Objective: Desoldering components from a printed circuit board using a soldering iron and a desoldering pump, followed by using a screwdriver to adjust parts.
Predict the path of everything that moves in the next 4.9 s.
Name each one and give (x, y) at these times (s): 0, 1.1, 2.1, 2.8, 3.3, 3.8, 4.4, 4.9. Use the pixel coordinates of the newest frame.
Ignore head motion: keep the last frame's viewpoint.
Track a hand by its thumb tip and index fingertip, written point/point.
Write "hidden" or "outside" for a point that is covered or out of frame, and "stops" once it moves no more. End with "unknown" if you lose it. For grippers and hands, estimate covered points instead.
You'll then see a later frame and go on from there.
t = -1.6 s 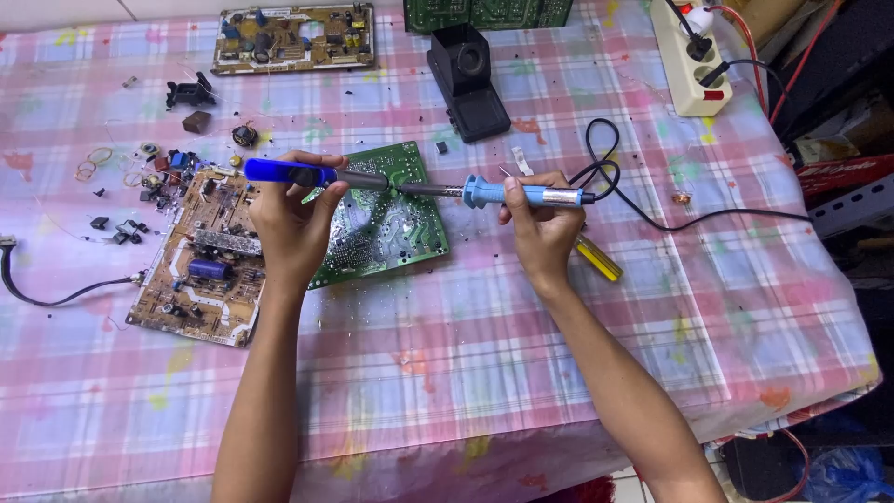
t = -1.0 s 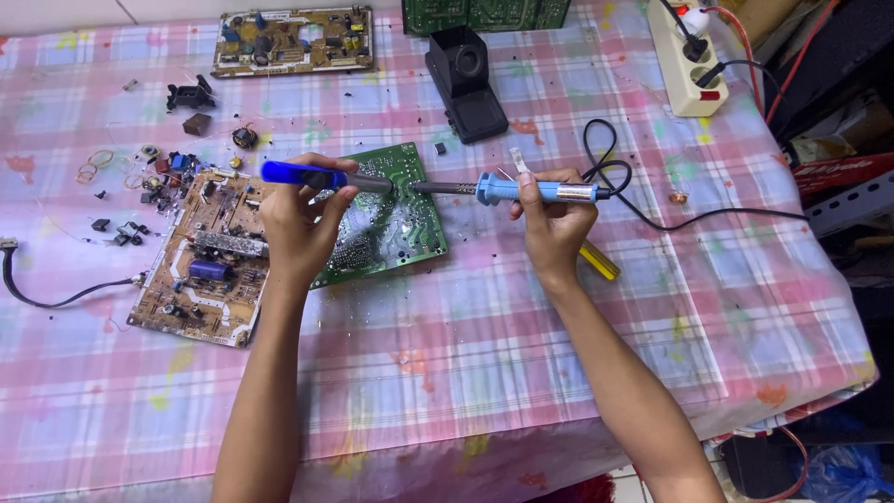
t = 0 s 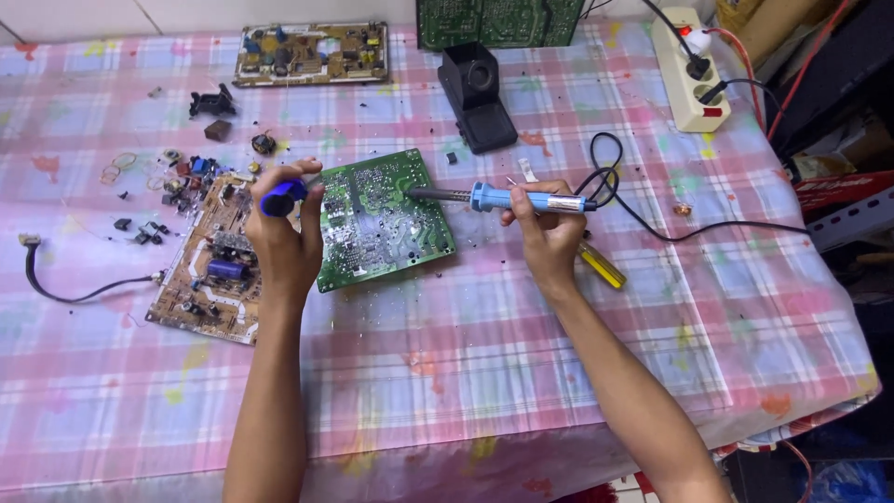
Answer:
blue and silver desoldering pump: (291, 194) (321, 201) (211, 229) (203, 230) (199, 233) (311, 202) stops
left hand: (320, 188)/(302, 176) (345, 197)/(335, 188) (165, 230)/(191, 205) (170, 221)/(185, 215) (184, 223)/(166, 225) (334, 196)/(320, 188) (337, 201)/(325, 190) (331, 203)/(318, 191)
right hand: (513, 189)/(517, 191) (524, 185)/(525, 185) stops

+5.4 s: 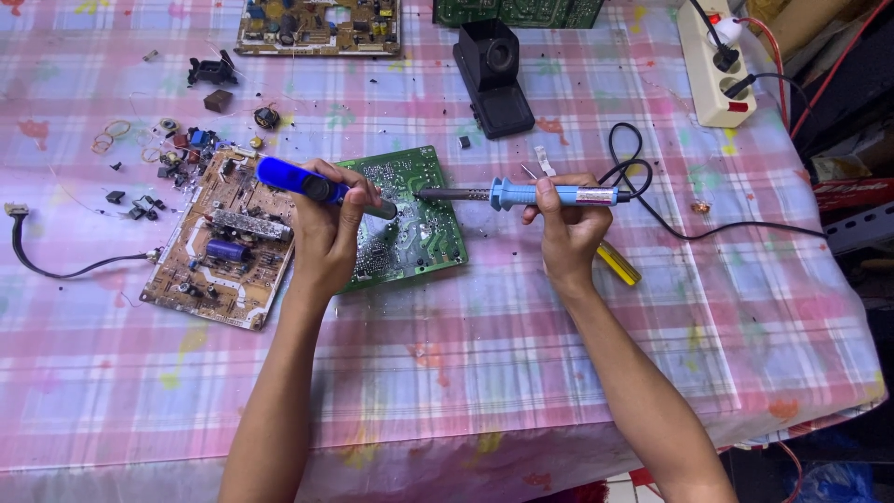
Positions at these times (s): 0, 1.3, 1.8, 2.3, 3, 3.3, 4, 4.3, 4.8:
light blue soldering iron: (517, 194) (427, 113) (428, 114) (429, 108) (419, 99) (410, 100) (408, 105) (406, 107) (408, 99)
blue and silver desoldering pump: (327, 190) (351, 193) (342, 186) (338, 185) (330, 189) (334, 192) (337, 195) (341, 196) (324, 180)
left hand: (356, 188)/(344, 178) (382, 199)/(374, 187) (376, 195)/(371, 187) (370, 191)/(365, 182) (363, 186)/(353, 181) (367, 190)/(355, 182) (366, 204)/(359, 188) (364, 211)/(360, 188) (342, 191)/(335, 165)
right hand: (543, 177)/(544, 184) (406, 109)/(415, 110) (408, 134)/(418, 115) (414, 131)/(420, 111) (401, 112)/(425, 100) (397, 117)/(416, 103) (394, 121)/(412, 102) (391, 123)/(411, 106) (391, 105)/(412, 93)

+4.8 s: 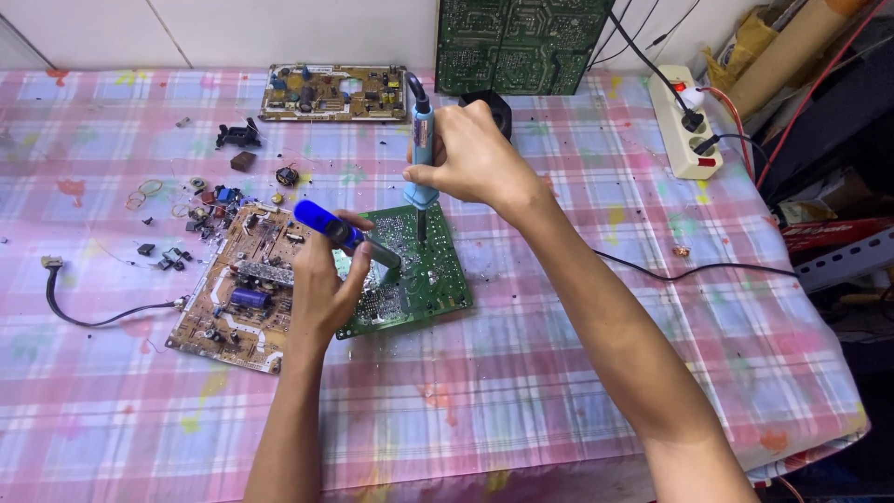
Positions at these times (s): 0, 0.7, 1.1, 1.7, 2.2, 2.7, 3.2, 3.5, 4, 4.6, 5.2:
light blue soldering iron: (422, 168) (462, 188) (512, 244) (546, 236) (561, 233) (526, 248) (515, 249) (509, 268) (480, 299) (503, 276) (513, 257)
blue and silver desoldering pump: (346, 236) (349, 232) (356, 234) (373, 236) (411, 181) (297, 232) (277, 259) (264, 262) (265, 260) (264, 257) (257, 269)
left hand: (363, 245)/(356, 223) (368, 241)/(340, 219) (373, 244)/(348, 222) (394, 247)/(373, 223) (427, 201)/(417, 171) (322, 224)/(301, 206) (306, 248)/(302, 246) (289, 248)/(276, 247) (283, 245)/(275, 249) (283, 246)/(282, 247) (219, 293)/(271, 272)
right hand: (407, 173)/(425, 163) (453, 192)/(456, 183) (522, 237)/(525, 234) (563, 230)/(568, 229) (579, 225)/(585, 226) (539, 241)/(547, 242) (528, 244)/(533, 242) (518, 264)/(523, 269) (482, 312)/(488, 314) (513, 272)/(519, 277) (532, 250)/(535, 256)

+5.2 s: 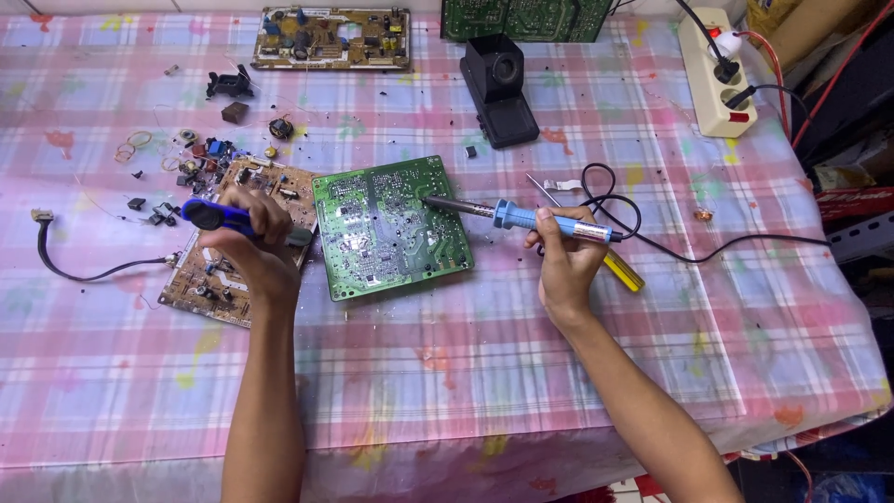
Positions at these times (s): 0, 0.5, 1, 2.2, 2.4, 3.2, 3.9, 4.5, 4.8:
light blue soldering iron: (520, 217) (522, 218) (506, 194) (600, 98) (568, 90) (538, 110) stops
blue and silver desoldering pump: (243, 222) (226, 227) (249, 224) (344, 269) (336, 270) (299, 234) (288, 125) (326, 129) (340, 125)
square circuit board, green solder side and tan component side: (391, 226) (391, 226) (391, 226) (393, 227) (391, 226) (387, 189) (397, 187) (410, 180) (412, 188)
yellow-handled screwdriver: (599, 246) (599, 246) (599, 246) (599, 246) (599, 246) (572, 235) (588, 257) stops
left hand: (201, 246)/(260, 227) (215, 206)/(188, 232) (245, 210)/(234, 200) (380, 311)/(372, 267) (377, 308)/(370, 262) (354, 202)/(358, 201) (339, 128)/(339, 130) (362, 121)/(354, 117) (380, 114)/(371, 104)
right hand: (540, 209)/(544, 216) (544, 212)/(551, 216) (520, 176)/(528, 187) (615, 91)/(622, 93) (578, 82)/(585, 84) (570, 256)/(575, 228) (603, 266)/(607, 255) (601, 268)/(603, 263) (601, 270)/(602, 263)

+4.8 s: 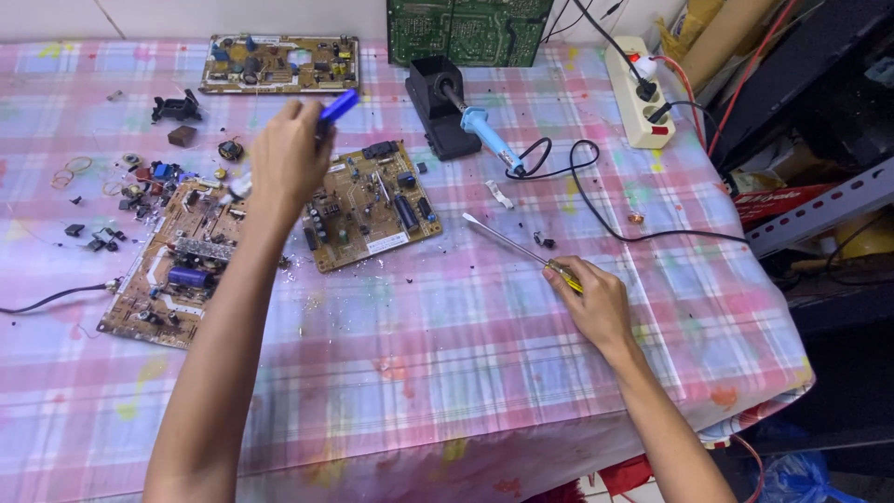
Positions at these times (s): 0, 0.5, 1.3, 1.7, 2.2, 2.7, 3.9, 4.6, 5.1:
blue and silver desoldering pump: (291, 145) (336, 212) (324, 210) (325, 209) (322, 210) (323, 209) (323, 206) (313, 199) (315, 204)
square circuit board, green solder side and tan component side: (367, 204) (367, 204) (342, 196) (341, 193) (341, 195) stops
yellow-handled screwdriver: (525, 253) (481, 273) (457, 219) (456, 220) (454, 228) (451, 229) (445, 234) (443, 229) (436, 234)
left hand: (330, 133)/(320, 125) (363, 205)/(347, 200) (338, 198)/(331, 193) (342, 197)/(334, 194) (343, 198)/(335, 195) (339, 196)/(332, 194) (341, 194)/(333, 192) (330, 187)/(323, 187) (333, 192)/(326, 189)
right hand: (547, 273)/(549, 266) (514, 289)/(506, 275) (499, 238)/(487, 228) (490, 236)/(481, 234) (485, 245)/(477, 238) (489, 241)/(476, 226) (488, 252)/(483, 239) (464, 233)/(458, 231) (467, 252)/(475, 254)

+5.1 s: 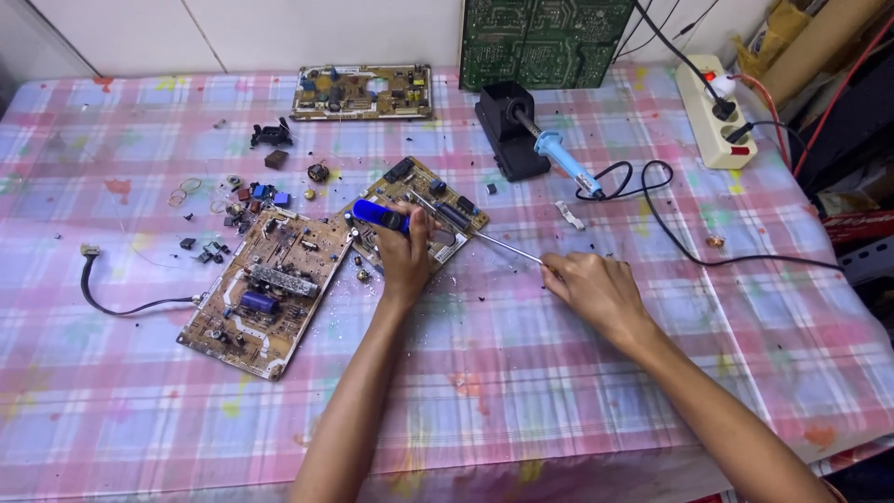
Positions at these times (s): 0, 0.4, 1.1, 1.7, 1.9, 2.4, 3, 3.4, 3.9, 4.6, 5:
blue and silver desoldering pump: (400, 224) (392, 218) (403, 224) (407, 225) (409, 225) (402, 223) (399, 222) (398, 224) (401, 223) (401, 222) (398, 242)
square circuit board, green solder side and tan component side: (413, 218) (415, 217) (413, 219) (408, 215) (410, 216) (413, 217) (417, 219) (418, 220) (415, 217) (406, 208) (419, 245)
yellow-handled screwdriver: (531, 258) (553, 260) (452, 175) (451, 186) (461, 181) (428, 129) (505, 231) (503, 243) (493, 240) hidden hidden
left hand: (417, 213)/(409, 209) (409, 210)/(403, 208) (421, 214)/(411, 212) (423, 213)/(414, 211) (423, 214)/(415, 211) (419, 215)/(413, 211) (420, 211)/(412, 209) (416, 212)/(410, 211) (418, 212)/(411, 210) (417, 210)/(411, 211) (421, 232)/(419, 236)
right hand: (542, 273)/(547, 274) (544, 250)/(540, 255) (465, 236)/(475, 215) (463, 231)/(471, 214) (461, 231)/(471, 208) (446, 195)/(455, 172) (524, 256)/(514, 238) (515, 262)/(507, 246) (504, 261)/(496, 248) (480, 210)/(477, 219) (506, 279)/(499, 282)

